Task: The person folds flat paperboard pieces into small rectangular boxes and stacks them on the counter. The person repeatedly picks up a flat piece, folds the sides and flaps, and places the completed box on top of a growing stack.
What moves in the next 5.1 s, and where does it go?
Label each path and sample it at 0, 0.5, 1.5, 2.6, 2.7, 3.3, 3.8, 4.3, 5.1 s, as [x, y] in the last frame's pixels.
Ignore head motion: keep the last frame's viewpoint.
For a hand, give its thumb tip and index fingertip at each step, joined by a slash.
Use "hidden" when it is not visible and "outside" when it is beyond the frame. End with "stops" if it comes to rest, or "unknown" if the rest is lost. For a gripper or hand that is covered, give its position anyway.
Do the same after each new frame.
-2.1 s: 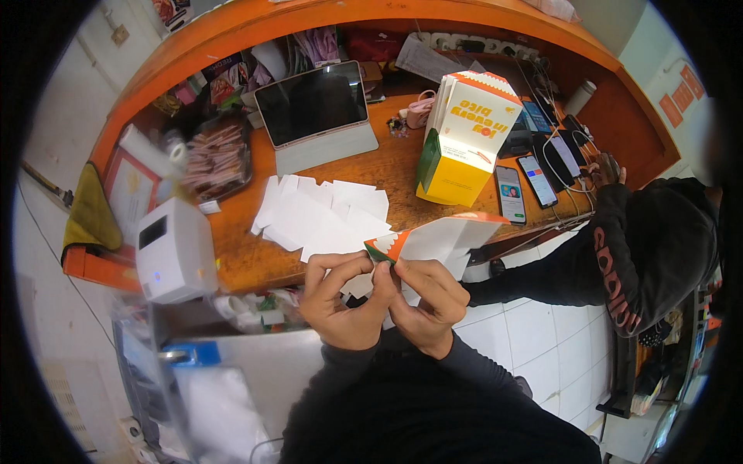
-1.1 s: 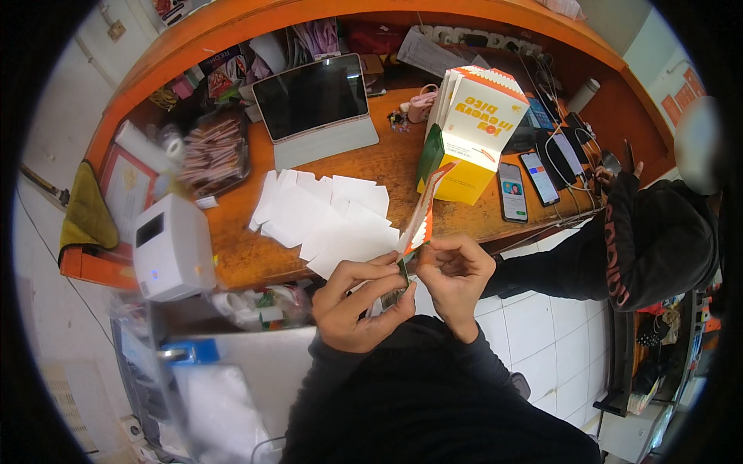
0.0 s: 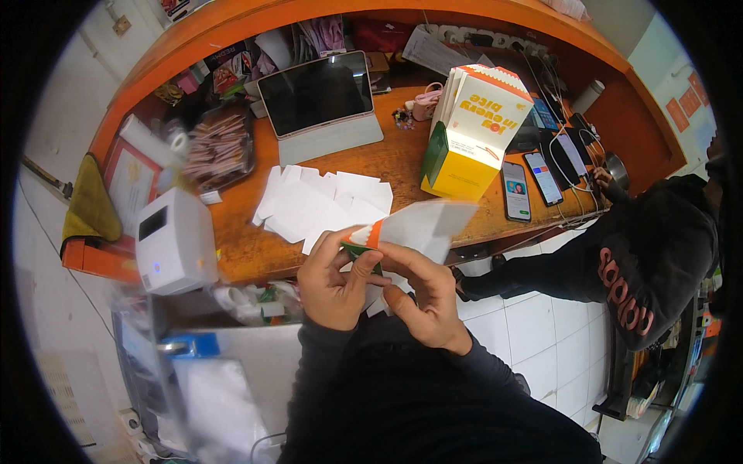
printed paperboard food box: [404, 238] [387, 260] [363, 254] [396, 235] [386, 240] [399, 235] [438, 237] [477, 266] [359, 278]
left hand: [378, 251]/[367, 228] [357, 242]/[327, 226] [382, 267]/[379, 246] [376, 270]/[360, 229] [364, 262]/[354, 236] [354, 262]/[350, 243] [390, 270]/[380, 266] [406, 286]/[397, 264] [340, 282]/[314, 242]
right hand: [390, 294]/[375, 246] [427, 259]/[416, 239] [399, 277]/[397, 264] [419, 256]/[422, 213] [419, 262]/[409, 232] [413, 256]/[446, 242] [437, 252]/[438, 223] [432, 264]/[430, 236] [440, 242]/[451, 218]

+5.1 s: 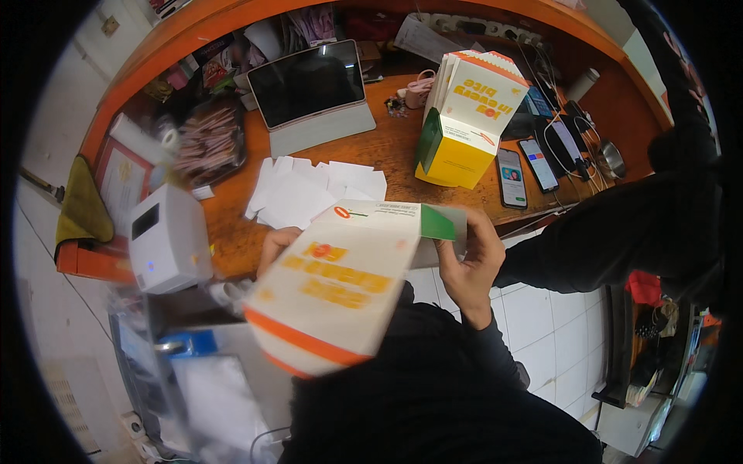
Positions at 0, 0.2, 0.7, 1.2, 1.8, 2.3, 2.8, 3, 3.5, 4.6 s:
printed paperboard food box: [354, 267] [348, 249] [332, 259] [322, 286] [372, 236] [399, 259] [409, 256] [424, 256] [432, 252] [400, 234]
left hand: [334, 273]/[307, 232] [374, 271]/[344, 227] [395, 265]/[372, 228] [376, 256]/[340, 217] [344, 225]/[370, 212] [403, 264]/[399, 225] [400, 264]/[395, 257] [390, 253]/[384, 246] [400, 264]/[396, 248] [394, 264]/[376, 242]
right hand: [436, 228]/[447, 202] [436, 242]/[427, 218] [409, 262]/[414, 249] [398, 276]/[386, 244] [432, 243]/[436, 209] [439, 240]/[444, 214] [437, 252]/[443, 230] [404, 276]/[408, 257] [410, 269]/[411, 236] [423, 254]/[421, 248]

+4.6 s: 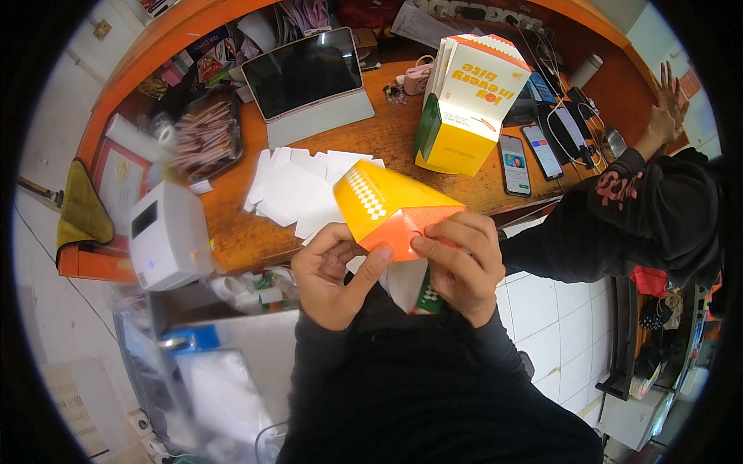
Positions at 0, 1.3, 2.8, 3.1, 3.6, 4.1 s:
printed paperboard food box: [397, 226] [365, 204] [446, 121] [445, 123] [444, 123] [451, 112]
printed paperboard food box: [318, 209] hidden [347, 211] [346, 207] [345, 216] [343, 219]
left hand: [390, 257]/[372, 234] [395, 258]/[399, 247] [351, 236]/[347, 214] [373, 240]/[370, 217] [369, 271]/[351, 229] [357, 257]/[354, 254]
right hand: [421, 246]/[418, 240] [427, 234]/[435, 183] [427, 95]/[437, 70] [421, 97]/[433, 79] [430, 91]/[442, 81] [460, 120]/[464, 105]

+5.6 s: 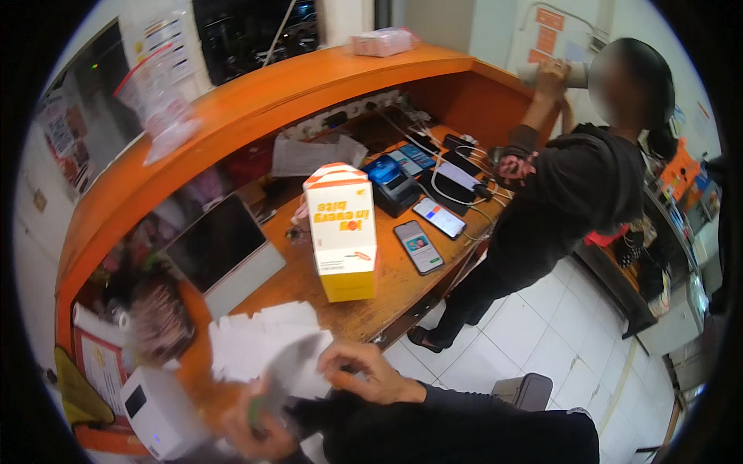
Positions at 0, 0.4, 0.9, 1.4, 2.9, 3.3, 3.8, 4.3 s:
printed paperboard food box: [290, 377] [326, 370] [338, 355] [339, 361] [291, 391] [285, 396] [289, 385] [289, 377]
left hand: [249, 407]/[230, 394] [305, 402]/[301, 399] [296, 396]/[295, 400] [292, 391]/[293, 401] [290, 399]/[285, 391] [292, 400]/[285, 397] [308, 401]/[293, 391] [302, 399]/[258, 387]
right hand: [332, 367]/[325, 357] [327, 377]/[323, 364] [313, 391]/[299, 369] [303, 395]/[290, 380] [336, 393]/[309, 382] [344, 410]/[334, 403] [325, 399]/[311, 389] [334, 374]/[335, 365]

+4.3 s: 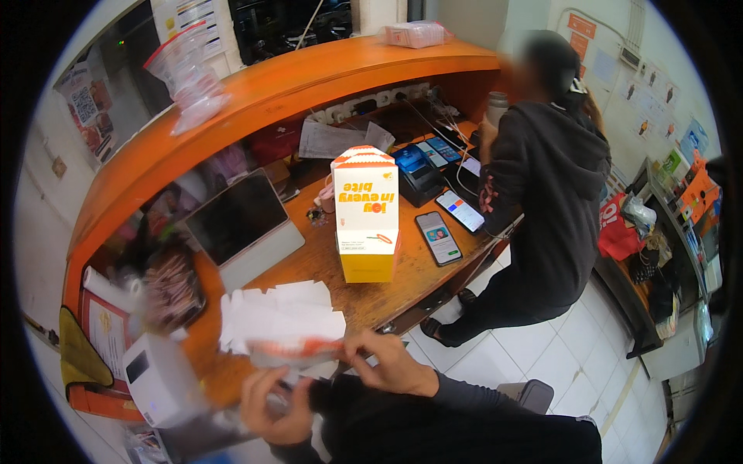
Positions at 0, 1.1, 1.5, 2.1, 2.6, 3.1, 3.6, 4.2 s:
printed paperboard food box: [297, 354] [347, 379] [351, 312] [375, 370] [355, 374] [302, 377] [295, 365] [284, 382]
left hand: [307, 378]/[265, 361] [291, 373]/[280, 371] [313, 370]/[306, 359] [308, 373]/[299, 373] [319, 375]/[301, 372] [294, 386]/[265, 372] [307, 389]/[288, 356] [336, 373]/[302, 352]
right hand: [343, 355]/[345, 347] [344, 373]/[356, 344] [327, 392]/[324, 342] [354, 379]/[348, 358] [348, 395]/[339, 360] [364, 331]/[340, 319] [355, 361]/[312, 354] [336, 368]/[332, 356]

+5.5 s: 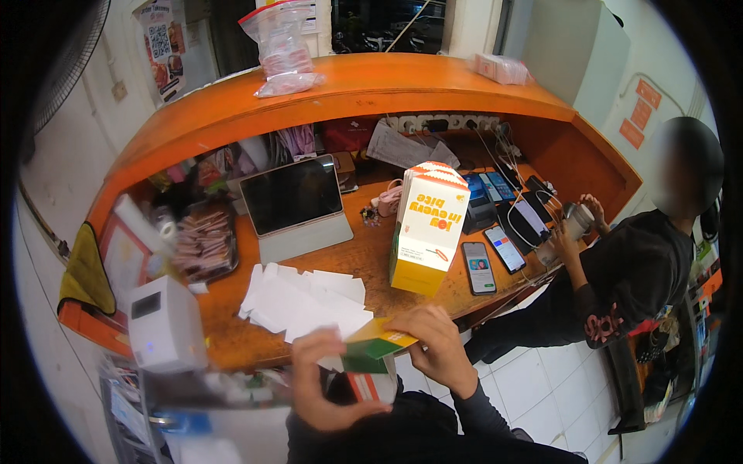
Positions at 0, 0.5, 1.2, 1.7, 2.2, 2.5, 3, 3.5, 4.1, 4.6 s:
printed paperboard food box: [371, 351] [375, 346] [390, 347] [404, 339] [377, 352] [363, 324] [337, 350] [339, 343] [329, 337] [464, 290]
left hand: [382, 403]/[352, 360] [363, 368]/[360, 356] [354, 361]/[346, 355] [365, 366]/[354, 353] [322, 348]/[305, 352] [367, 366]/[341, 342] [340, 359]/[330, 356] [350, 367]/[341, 356] [341, 356]/[334, 341] [367, 370]/[345, 337]
right hand: [413, 340]/[392, 322] [365, 375]/[384, 345] [367, 366]/[364, 346] [369, 362]/[365, 345] [403, 336]/[403, 321] [381, 356]/[366, 341] [377, 359]/[376, 338] [366, 370]/[366, 358] [366, 370]/[363, 327] [431, 332]/[461, 299]

